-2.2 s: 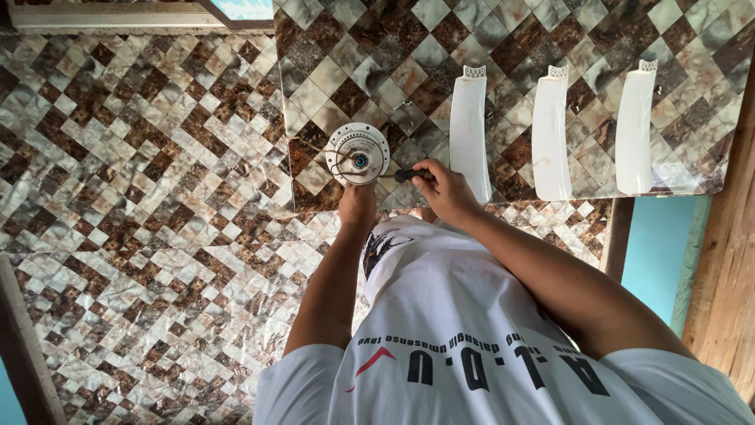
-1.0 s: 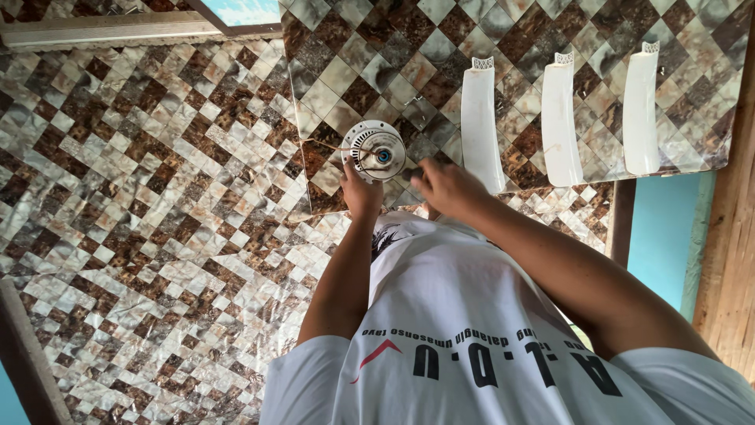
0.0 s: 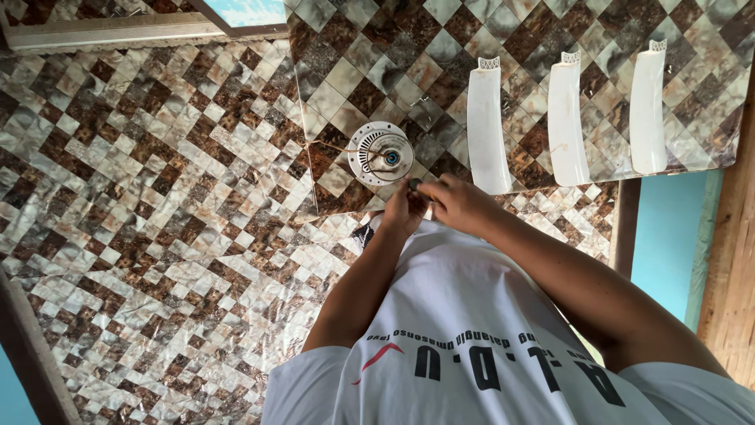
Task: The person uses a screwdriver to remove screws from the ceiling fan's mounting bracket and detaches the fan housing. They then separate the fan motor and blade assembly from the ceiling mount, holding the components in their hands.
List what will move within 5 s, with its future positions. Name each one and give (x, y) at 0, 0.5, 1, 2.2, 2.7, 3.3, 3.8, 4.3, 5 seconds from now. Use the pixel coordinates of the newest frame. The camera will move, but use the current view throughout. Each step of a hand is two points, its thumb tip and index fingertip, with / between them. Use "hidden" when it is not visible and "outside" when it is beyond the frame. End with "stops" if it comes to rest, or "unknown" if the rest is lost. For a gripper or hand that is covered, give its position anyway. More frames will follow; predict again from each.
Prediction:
black and orange screwdriver: (419, 188) (435, 194) (435, 190) (423, 189) (427, 189) (421, 184) (425, 194) (435, 198) (458, 168)
left hand: (407, 177)/(413, 184) (414, 181)/(421, 186) (412, 183)/(421, 179) (411, 183)/(420, 181) (409, 182)/(419, 179) (407, 183)/(415, 187) (411, 182)/(418, 184) (416, 183)/(425, 185) (423, 178)/(432, 173)
right hand: (433, 204)/(421, 186) (439, 202)/(441, 190) (440, 199)/(445, 186) (445, 203)/(428, 192) (427, 200)/(434, 184) (429, 201)/(423, 191) (435, 210)/(418, 194) (438, 209)/(430, 191) (461, 176)/(461, 156)

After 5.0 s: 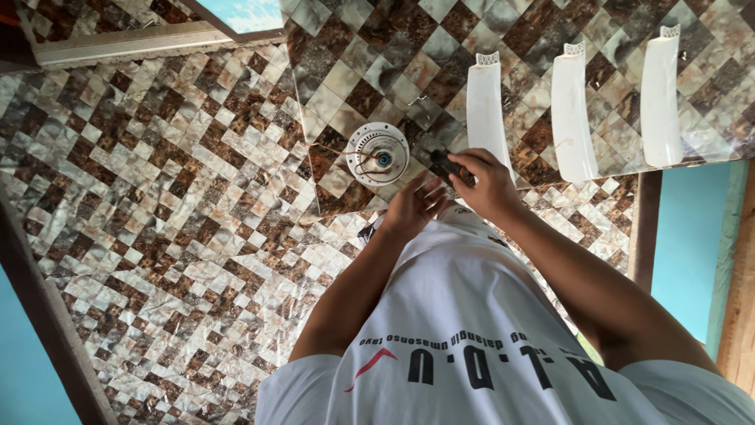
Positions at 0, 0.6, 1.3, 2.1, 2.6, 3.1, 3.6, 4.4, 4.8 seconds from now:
white ceiling fan motor housing: (377, 153) (377, 153) (377, 153) (382, 151) (380, 151) (386, 156) (386, 154) (394, 145) (393, 143)
black and orange screwdriver: (448, 166) (481, 136) (489, 132) (460, 138) (449, 144) (455, 139) stops
left hand: (420, 176)/(430, 171) (428, 168)/(425, 161) (434, 158)/(417, 133) (384, 188)/(369, 175) (389, 172)/(373, 147) (391, 174)/(373, 153) (389, 173)/(366, 154) (392, 167)/(362, 145) (392, 162)/(376, 147)
right hand: (452, 175)/(452, 155) (476, 149)/(483, 132) (482, 149)/(486, 136) (459, 156)/(463, 153) (442, 160)/(453, 145) (408, 158)/(411, 147) (408, 160)/(410, 148) (422, 152)/(420, 144) (414, 139)/(411, 126)

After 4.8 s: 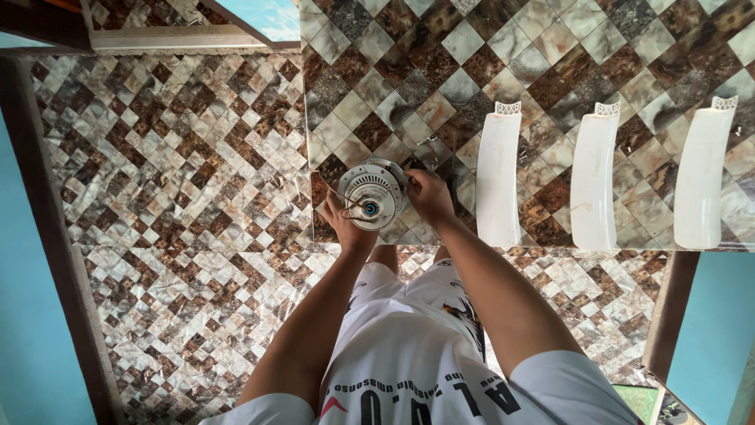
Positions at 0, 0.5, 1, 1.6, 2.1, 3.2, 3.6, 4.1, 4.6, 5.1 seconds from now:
white ceiling fan motor housing: (374, 195) (375, 194) (375, 195) (377, 194) (381, 196) (380, 202) (389, 194) (414, 172) (438, 176) (445, 186)
left hand: (377, 208)/(364, 191) (378, 211)/(365, 193) (376, 210)/(346, 182) (379, 210)/(346, 183) (385, 213)/(352, 179) (379, 215)/(371, 194) (394, 233)/(369, 198) (425, 268)/(399, 220) (456, 325)/(421, 261) (461, 318)/(437, 260)
right hand: (408, 186)/(408, 173) (407, 182)/(404, 177) (414, 184)/(417, 185) (417, 189)/(415, 184) (419, 195)/(413, 190) (446, 209)/(439, 211) (450, 202)/(442, 199) (481, 195)/(457, 198) (507, 221)/(503, 205) (480, 250)/(507, 253)

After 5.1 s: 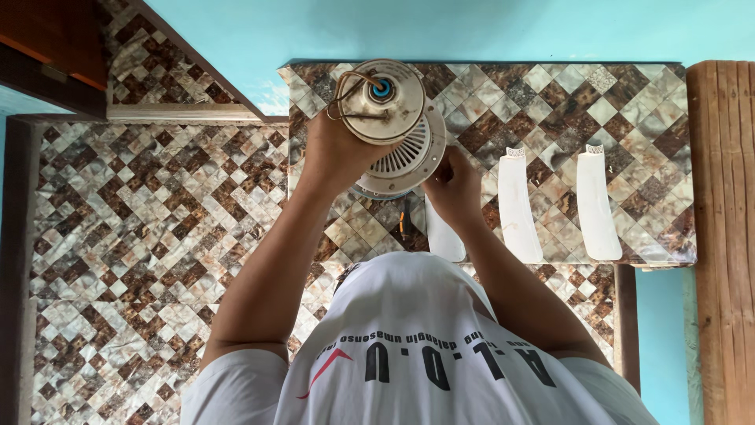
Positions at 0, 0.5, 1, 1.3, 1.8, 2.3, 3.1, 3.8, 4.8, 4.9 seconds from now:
white ceiling fan motor housing: (393, 136) (393, 132) (403, 126) (411, 122) (441, 134) (428, 132) (399, 163) (379, 185) (387, 147) (386, 140)
thin blue trim ring: (389, 192) (386, 192) (391, 186) (393, 193) (395, 209) (400, 209) hidden hidden (394, 211) (395, 211)
left hand: (400, 140)/(383, 104) (401, 138)/(384, 104) (410, 127)/(397, 104) (419, 123)/(402, 92) (443, 144)/(432, 104) (429, 142)/(418, 113) (405, 163)/(399, 130) (380, 196)/(384, 147) (350, 176)/(369, 149) (352, 189)/(369, 153)
right hand: (419, 169)/(437, 171) (441, 152)/(441, 158) (431, 155)/(415, 166) (439, 150)/(426, 163) (451, 181)/(436, 130) (439, 148)/(424, 147) (424, 154)/(412, 144) (423, 160)/(388, 167) (415, 172)/(418, 153) (411, 177)/(425, 161)

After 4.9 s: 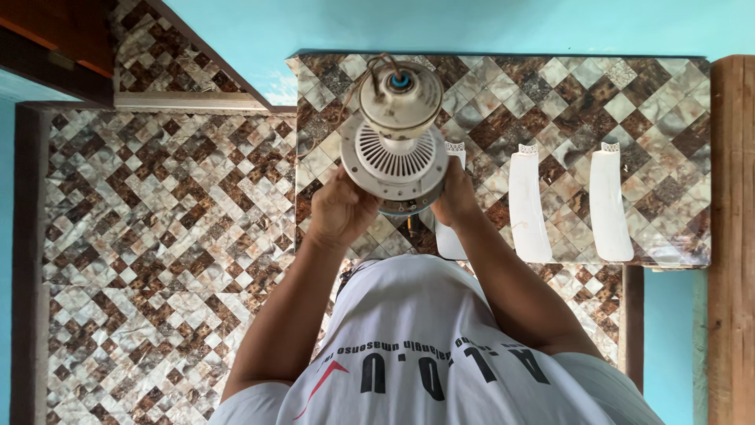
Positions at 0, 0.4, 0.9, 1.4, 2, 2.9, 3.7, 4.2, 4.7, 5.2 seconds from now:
white ceiling fan motor housing: (396, 139) (398, 139) (352, 196) (322, 211) (321, 193) (332, 165) (400, 167) (411, 164) (413, 165) (408, 162)
thin blue trim ring: (403, 211) (412, 208) hidden hidden hidden hidden (402, 227) (405, 207) (407, 195) (414, 179)
left hand: (362, 191)/(380, 155) (391, 188)/(390, 166) (368, 206)/(336, 174) (334, 220)/(309, 197) (319, 195)/(309, 186) (331, 151)/(312, 127) (404, 179)/(397, 161) (419, 171)/(413, 167) (422, 165)/(427, 156) (418, 160)/(418, 158)
right hand: (420, 175)/(435, 159) (447, 154)/(417, 148) (413, 182)/(386, 190) (392, 181)/(391, 184) (356, 129)/(359, 129) (371, 149)/(368, 148) (409, 171)/(391, 167) (415, 175)/(387, 174) (412, 179)/(390, 181) (414, 182)/(389, 186)

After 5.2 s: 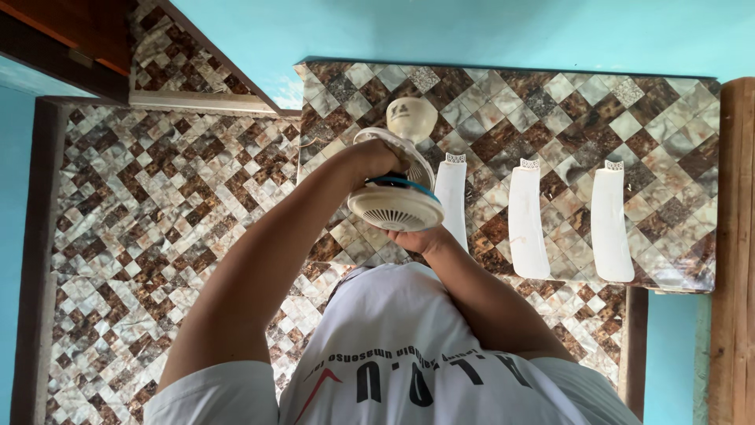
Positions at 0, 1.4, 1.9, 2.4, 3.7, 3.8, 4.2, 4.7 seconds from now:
white ceiling fan motor housing: (398, 168) (387, 169) (343, 157) (350, 168) (376, 173) (379, 170) (386, 155) (390, 151)
thin blue trim ring: (403, 185) (411, 191) (377, 190) (401, 191) hidden hidden (342, 181) (356, 187)
left hand: (408, 166)/(410, 164) (392, 172)/(393, 167) (347, 163)/(351, 157) (364, 191)/(359, 159) (366, 211)/(359, 170) (354, 202)/(347, 160) (348, 205)/(347, 186) (347, 214)/(348, 200)
right hand: (403, 188)/(377, 192) (407, 188)/(387, 186) (423, 171)/(396, 170) (424, 177)/(406, 172) (379, 183)/(373, 153) (391, 171)/(389, 149) (408, 157)/(406, 140) (409, 156)/(408, 139)

